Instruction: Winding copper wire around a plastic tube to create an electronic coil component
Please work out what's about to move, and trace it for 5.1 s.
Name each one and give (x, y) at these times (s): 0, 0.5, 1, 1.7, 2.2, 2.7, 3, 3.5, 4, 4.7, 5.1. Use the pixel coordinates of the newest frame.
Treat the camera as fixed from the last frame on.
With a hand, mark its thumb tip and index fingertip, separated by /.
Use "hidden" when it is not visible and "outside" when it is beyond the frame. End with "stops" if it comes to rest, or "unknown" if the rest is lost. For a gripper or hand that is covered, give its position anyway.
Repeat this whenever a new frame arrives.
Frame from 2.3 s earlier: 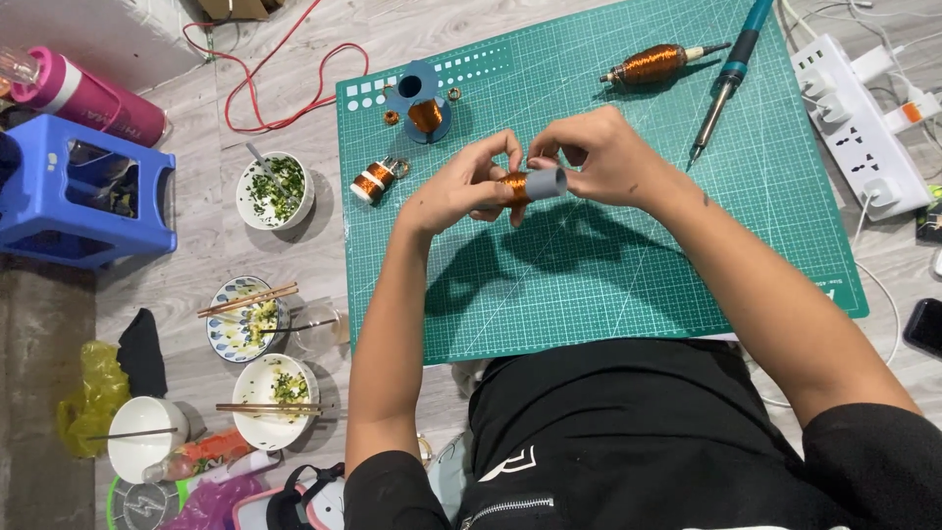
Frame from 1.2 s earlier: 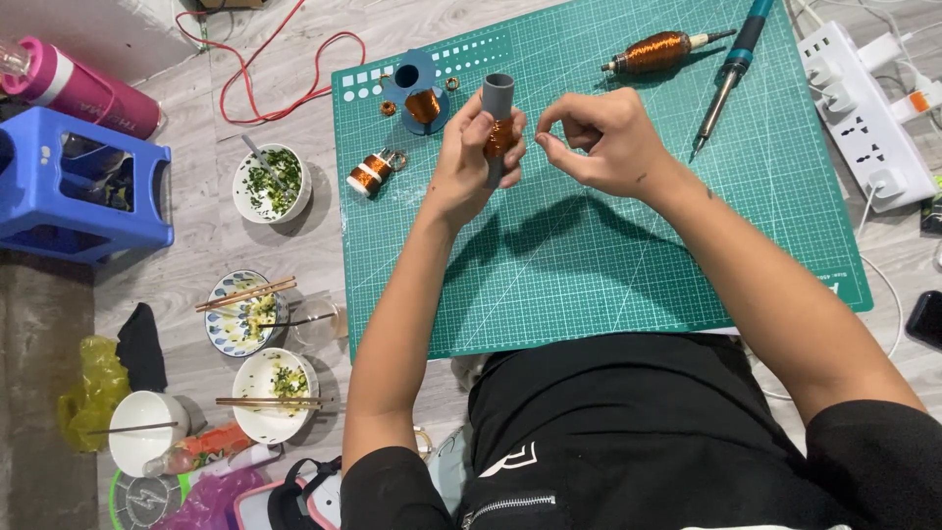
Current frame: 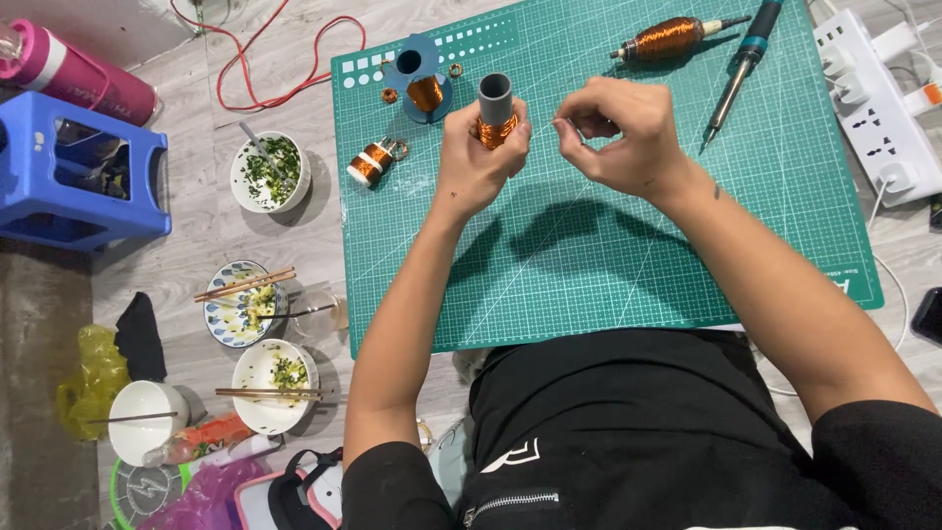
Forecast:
left hand: (531, 132)/(528, 125) (542, 135)/(540, 129) (539, 130)/(537, 123) (541, 137)/(536, 131) (539, 132)/(534, 130) (524, 135)/(526, 129) (521, 128)/(525, 129) (535, 126)/(537, 124) (533, 119)/(524, 128) (532, 136)/(524, 139) (512, 128)/(501, 120)
right hand: (561, 122)/(562, 122) (557, 134)/(553, 132) (554, 134)/(551, 133) (556, 111)/(563, 114) (554, 125)/(556, 122) (548, 130)/(553, 122) (575, 107)/(569, 105) (556, 122)/(561, 109) (552, 143)/(548, 144) (552, 165)/(543, 174) (553, 143)/(546, 150)

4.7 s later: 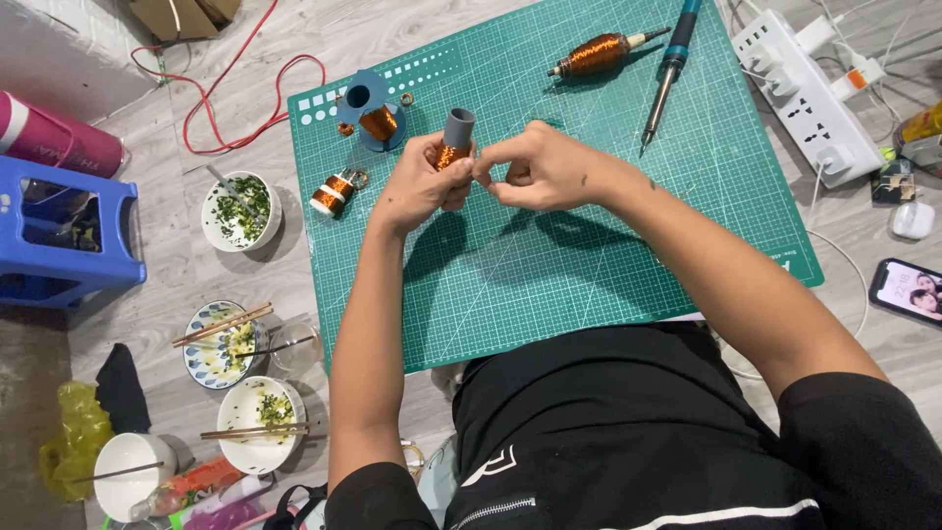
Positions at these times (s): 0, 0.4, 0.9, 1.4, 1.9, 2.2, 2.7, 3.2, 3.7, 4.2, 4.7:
gray plastic tube with copper winding: (453, 152) (435, 147) (477, 205) (461, 135) (492, 207) (463, 138) (483, 203) (457, 127) (487, 205) (466, 135) (452, 145)
left hand: (479, 158)/(472, 162) (458, 152)/(448, 145) (473, 210)/(484, 207) (467, 143)/(459, 128) (488, 218)/(484, 203) (470, 146)/(453, 135) (482, 213)/(482, 200) (463, 137)/(448, 114) (481, 215)/(480, 196) (478, 137)/(483, 133) (474, 141)/(479, 140)
right hand: (499, 184)/(491, 193) (497, 164)/(491, 170) (505, 168)/(505, 162) (500, 165)/(503, 164) (497, 160)/(499, 155) (503, 168)/(499, 166) (496, 162)/(495, 164) (491, 158)/(496, 155) (501, 167)/(503, 163) (497, 142)/(492, 137) (503, 144)/(499, 139)

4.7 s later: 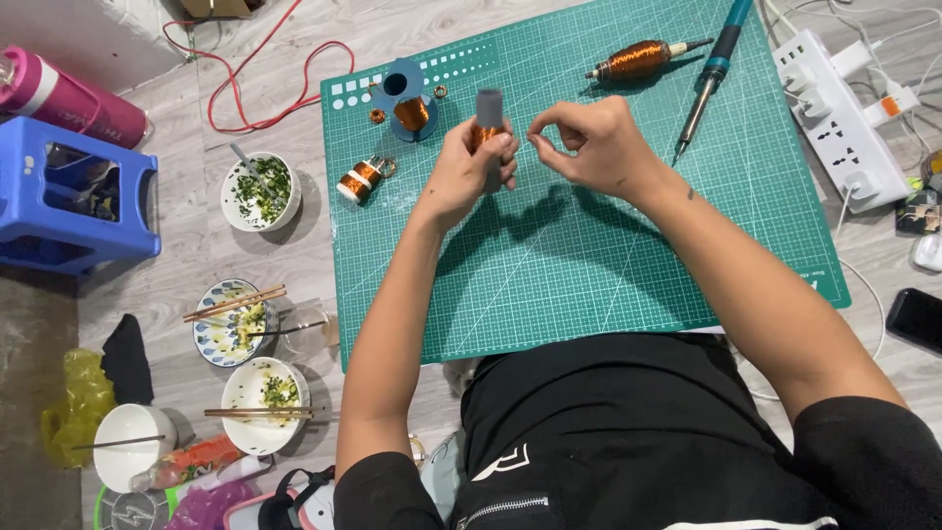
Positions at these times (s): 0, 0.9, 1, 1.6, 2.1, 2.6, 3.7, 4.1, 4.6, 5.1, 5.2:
gray plastic tube with copper winding: (489, 137) (487, 148) (492, 149) (491, 147) (495, 149) (496, 149) (490, 140) (483, 142) (483, 142) (467, 132) (461, 130)
left hand: (512, 135)/(515, 134) (513, 161)/(511, 156) (519, 161)/(518, 158) (518, 158)/(516, 152) (525, 159)/(520, 155) (528, 155)/(526, 149) (520, 144)/(518, 139) (515, 147)/(515, 147) (514, 141)/(518, 137) (498, 124)/(496, 121) (493, 119)/(492, 116)
right hand: (539, 140)/(536, 135) (544, 145)/(541, 137) (542, 137)/(536, 139) (540, 145)/(537, 140) (541, 146)/(538, 139) (535, 148)/(534, 142) (543, 158)/(537, 154) (548, 152)/(535, 144) (532, 141)/(526, 137) (541, 137)/(541, 131) (547, 125)/(545, 122)

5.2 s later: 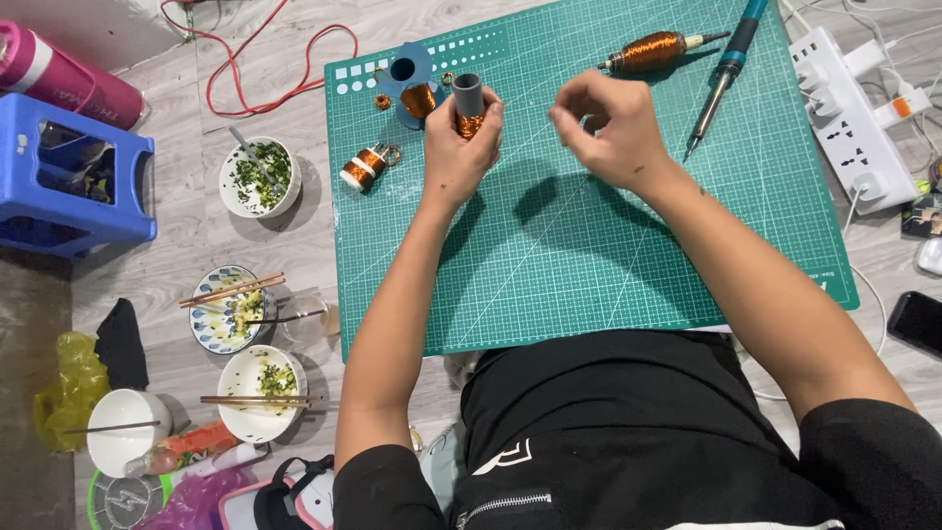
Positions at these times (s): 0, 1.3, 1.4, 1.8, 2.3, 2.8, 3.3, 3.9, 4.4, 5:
gray plastic tube with copper winding: (469, 119) (492, 131) (493, 131) (506, 125) (512, 107) (516, 117) (514, 114) (510, 121) (520, 124) (508, 131)
left hand: (503, 107)/(501, 105) (525, 127)/(522, 122) (527, 130)/(524, 126) (531, 141)/(511, 103) (524, 118)/(517, 68) (523, 139)/(518, 79) (526, 127)/(528, 97) (526, 117)/(525, 97) (514, 106)/(536, 87) (531, 123)/(533, 124)
right hand: (559, 115)/(557, 112) (537, 134)/(537, 119) (543, 131)/(539, 124) (553, 112)/(552, 110) (560, 100)/(559, 96) (559, 102)/(549, 97) (554, 109)/(553, 105) (551, 120)/(551, 118) (548, 120)/(545, 114) (548, 124)/(543, 111)

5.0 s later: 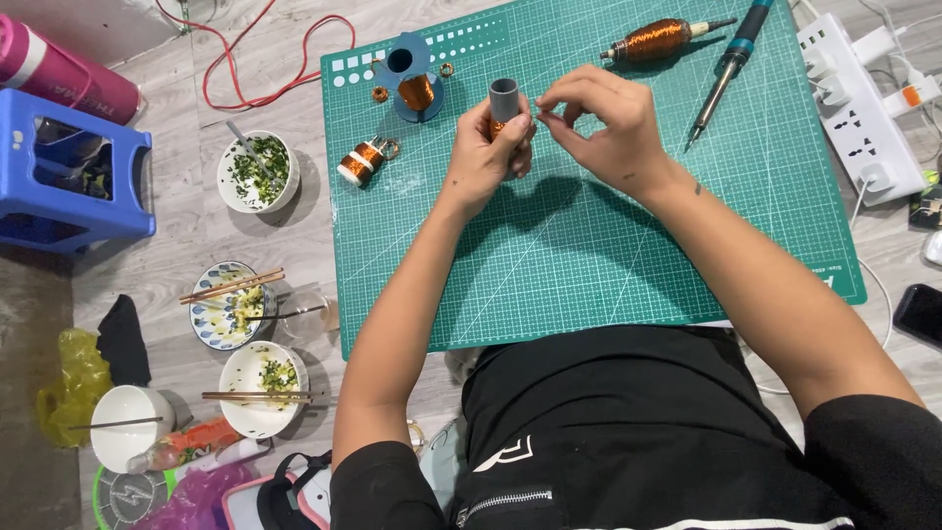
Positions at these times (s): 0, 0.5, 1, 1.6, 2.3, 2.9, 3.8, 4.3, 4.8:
left hand: (529, 117)/(531, 117) (529, 119)/(531, 120) (530, 116)/(530, 118) (544, 141)/(541, 141) (535, 128)/(533, 130) (537, 133)/(533, 141) (534, 130)/(533, 129) (531, 122)/(528, 120) (524, 124)/(521, 87)
right hand: (546, 117)/(540, 103) (545, 119)/(539, 100) (549, 125)/(539, 105) (560, 131)/(562, 110) (561, 133)/(559, 109) (558, 129)/(555, 112) (548, 137)/(528, 100) (542, 126)/(529, 109) (551, 115)/(545, 112)

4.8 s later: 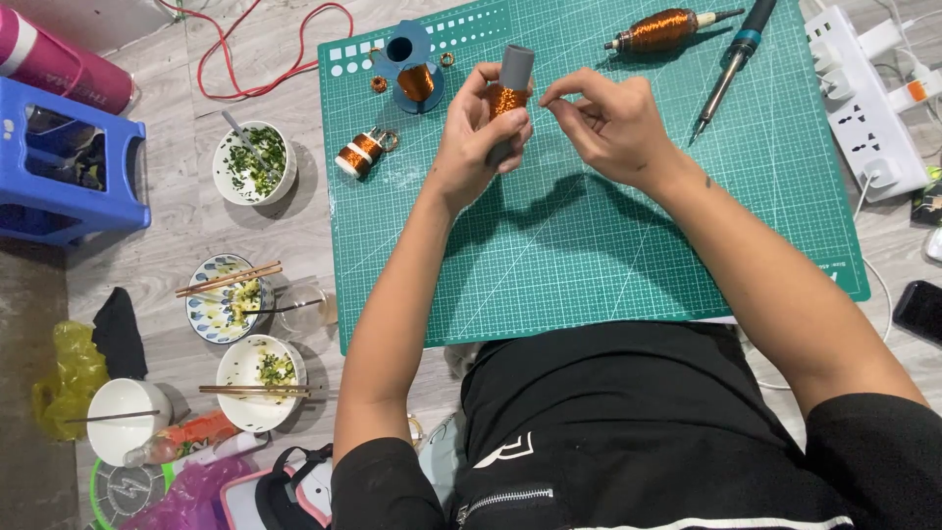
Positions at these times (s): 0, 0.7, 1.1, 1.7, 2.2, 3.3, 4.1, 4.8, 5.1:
gray plastic tube with copper winding: (509, 105) (511, 129) (511, 124) (513, 114) (520, 114) (494, 106) (494, 105) (495, 109) (503, 112)
left hand: (526, 115)/(523, 76) (508, 136)/(511, 114) (527, 146)/(518, 115) (543, 127)/(529, 93) (544, 117)/(547, 112) (515, 90)/(525, 83) (509, 88)/(521, 84) (517, 96)/(524, 100) (527, 100)/(531, 102)
right hand: (553, 106)/(547, 102) (544, 125)/(558, 127) (543, 125)/(545, 120) (548, 116)/(551, 114) (543, 119)/(546, 121) (549, 116)/(553, 98) (561, 102)/(557, 111) (553, 117)/(546, 90) (551, 109)/(545, 109)

